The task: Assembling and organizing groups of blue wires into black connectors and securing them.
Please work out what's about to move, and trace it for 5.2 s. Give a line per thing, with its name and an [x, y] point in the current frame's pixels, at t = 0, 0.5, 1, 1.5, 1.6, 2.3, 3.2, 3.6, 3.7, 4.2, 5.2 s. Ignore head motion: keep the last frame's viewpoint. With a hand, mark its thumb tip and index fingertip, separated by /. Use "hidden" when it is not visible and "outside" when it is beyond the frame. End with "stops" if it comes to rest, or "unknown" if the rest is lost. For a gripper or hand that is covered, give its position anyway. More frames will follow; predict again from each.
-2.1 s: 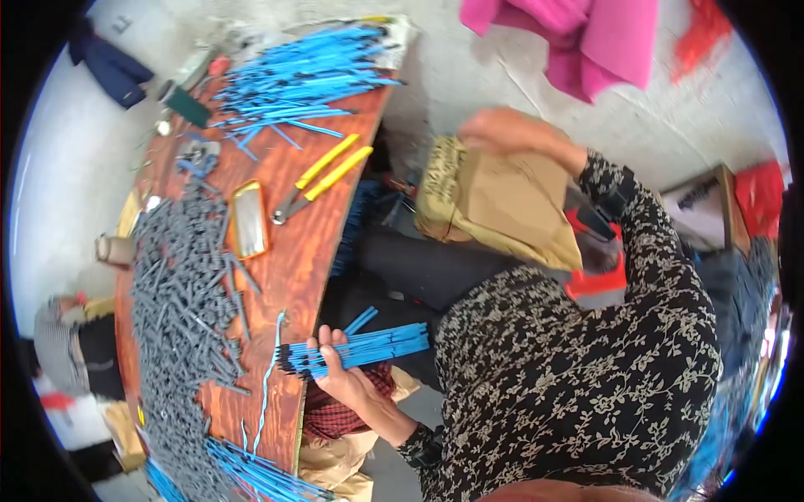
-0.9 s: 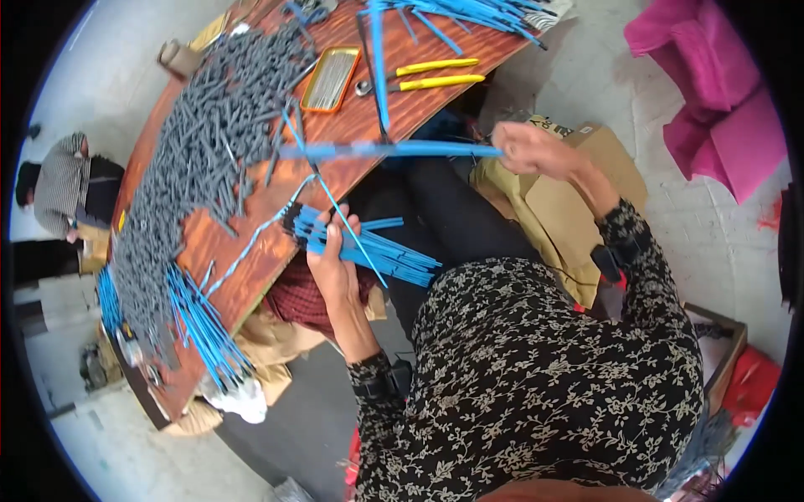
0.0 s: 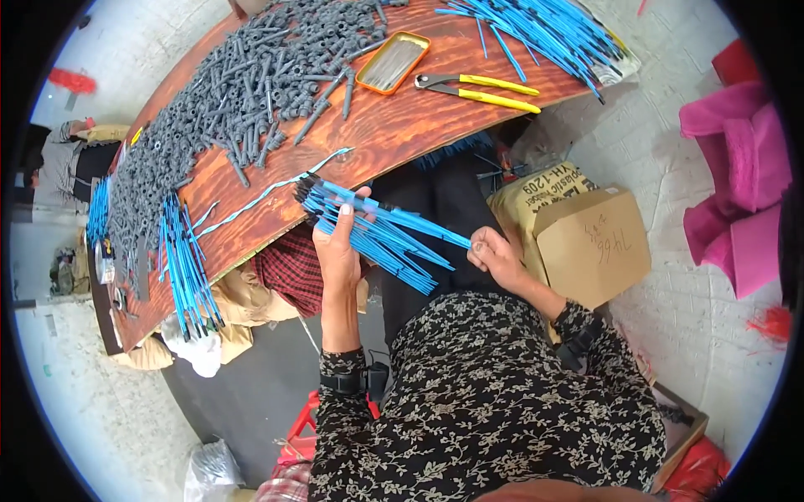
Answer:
large bundle of blue wires with black tips: [367, 237] [366, 238] [373, 243] [391, 244] [383, 239] [377, 233] stops
small bunch of blue wires with black tips: [404, 220] [407, 219] [407, 240] hidden hidden hidden hidden hidden hidden hidden hidden
left hand: [348, 203]/[348, 192] [345, 203]/[354, 207] [348, 215]/[354, 205] [395, 235]/[393, 209] [393, 229]/[387, 203] [377, 197]/[375, 182] [377, 197]/[376, 184] [378, 200]/[379, 190] stops
right hand: [475, 246]/[473, 249] [479, 243]/[478, 248] [451, 262]/[451, 269] [407, 280]/[393, 249] [397, 292]/[386, 267] [381, 275]/[383, 278] [370, 156]/[364, 153] [341, 176]/[352, 165] [342, 175]/[351, 168] [340, 178]/[333, 173] [352, 179]/[337, 172]

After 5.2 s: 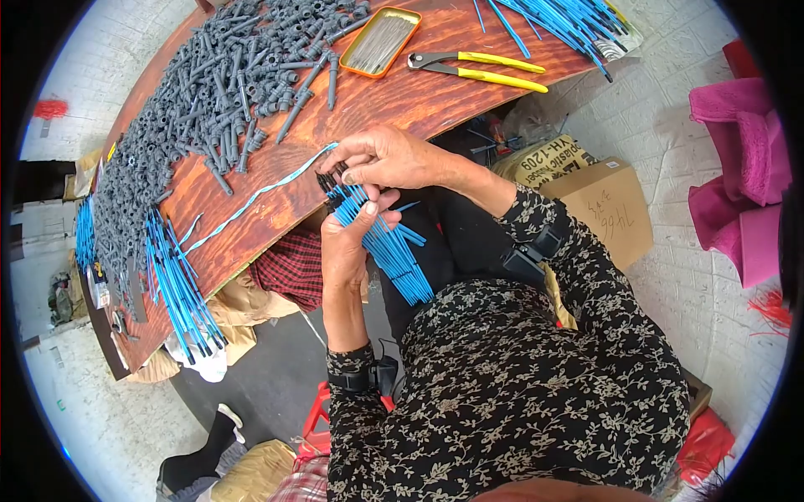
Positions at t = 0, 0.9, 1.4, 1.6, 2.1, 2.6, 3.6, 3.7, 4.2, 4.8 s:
left hand: [376, 203]/[376, 190] [374, 202]/[375, 190] [373, 227]/[370, 205] [370, 237]/[368, 215] [362, 205]/[359, 187] [371, 209]/[368, 193] [372, 204]/[370, 189] [373, 203]/[372, 189] [378, 207]/[378, 191] unknown
right hand: [345, 179]/[327, 172] [343, 181]/[332, 173] [371, 170]/[343, 178] [376, 227]/[357, 234] [369, 262]/[354, 249] [374, 261]/[365, 254] [416, 190]/[395, 177] [404, 170]/[379, 165] [331, 168]/[310, 179] [381, 44]/[381, 40]

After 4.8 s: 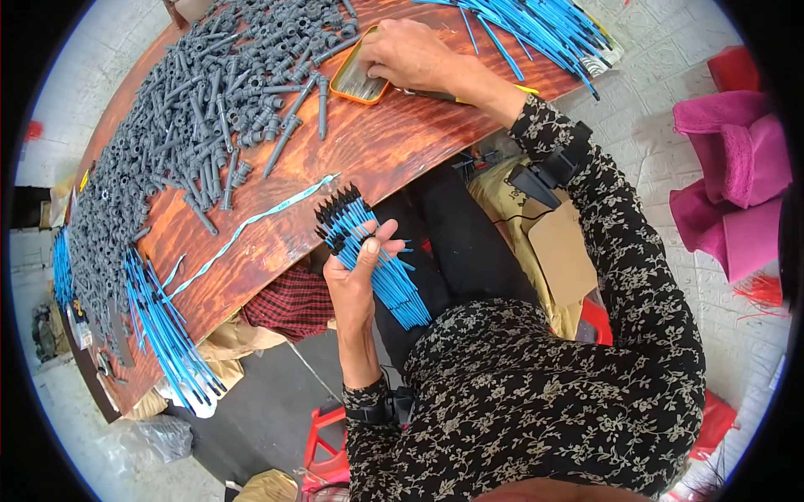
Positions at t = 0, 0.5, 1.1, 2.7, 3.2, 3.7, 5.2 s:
thin metal pins: [368, 67] [368, 43] [352, 175] hidden [362, 175] [357, 176] hidden
right hand: [369, 66]/[368, 61] [361, 48]/[361, 38] [378, 170]/[369, 170] unknown

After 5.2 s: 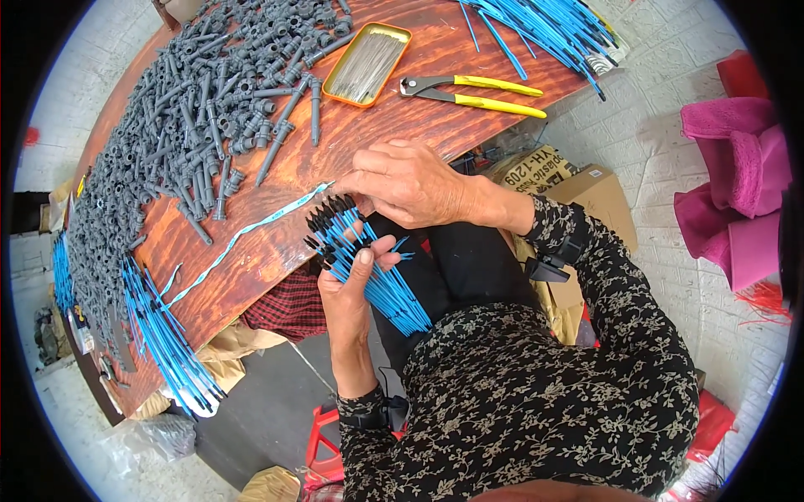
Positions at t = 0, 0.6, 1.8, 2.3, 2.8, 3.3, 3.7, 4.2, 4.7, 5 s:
left hand: [366, 250]/[363, 229] [365, 251]/[361, 232] [365, 249]/[364, 227] [367, 254]/[372, 236] [359, 247]/[373, 227] [352, 239]/[370, 228] [351, 241]/[366, 228] [363, 243]/[368, 231] stops
right hand: [369, 202]/[344, 188] [364, 202]/[331, 188] [371, 200]/[357, 185] [342, 237]/[343, 230] [340, 230]/[336, 226] [341, 233]/[329, 225] [342, 233]/[315, 219] [342, 236]/[319, 223] [343, 236]/[317, 220] [362, 195]/[342, 187]

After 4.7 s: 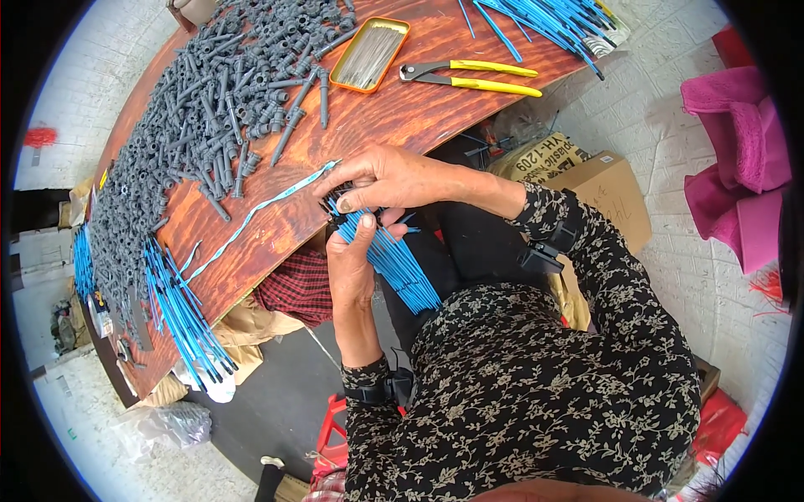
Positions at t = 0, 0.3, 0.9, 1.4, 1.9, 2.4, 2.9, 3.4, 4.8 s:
right hand: [349, 207]/[325, 194] [365, 168]/[347, 162] [368, 170]/[354, 170] [369, 173]/[353, 169] [360, 181]/[353, 173] [353, 179]/[345, 173] [351, 183]/[344, 180] [346, 187]/[337, 180] [336, 203]/[325, 191]

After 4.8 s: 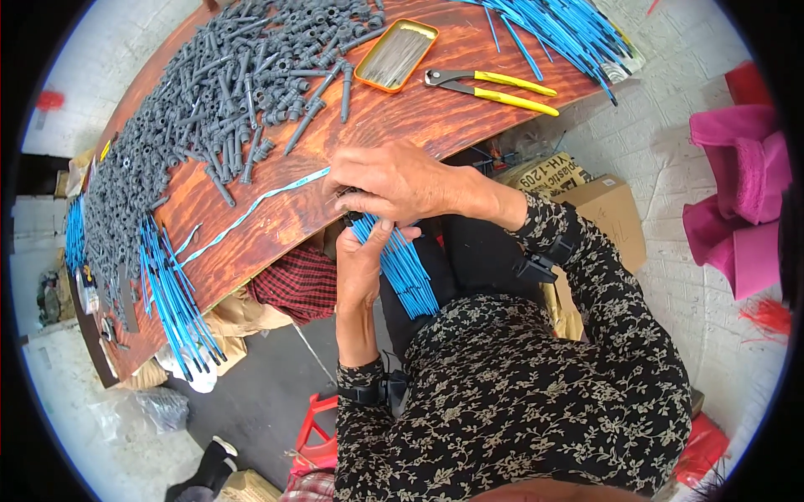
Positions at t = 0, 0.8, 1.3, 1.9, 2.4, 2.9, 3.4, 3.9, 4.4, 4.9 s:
large bundle of blue wires with black tips: [391, 254] [381, 275] [208, 199] [257, 139] [374, 263] [374, 278] [381, 279] [377, 294] [372, 298] [375, 303]
left hand: [388, 217]/[396, 211] [385, 281]/[384, 259] [266, 199]/[237, 114] [283, 155]/[269, 81] [386, 267]/[380, 238] [371, 272]/[372, 250] [380, 280]/[386, 269] [375, 302]/[380, 303] [378, 307]/[377, 307] [392, 320]/[390, 305]
right hand: [350, 199]/[340, 186] [402, 243]/[359, 276] [301, 251]/[264, 206] [309, 220]/[276, 184] [381, 295]/[365, 278] [388, 309]/[379, 296] [390, 306]/[378, 295] [394, 321]/[371, 301] [391, 323]/[378, 305] [397, 325]/[385, 308]

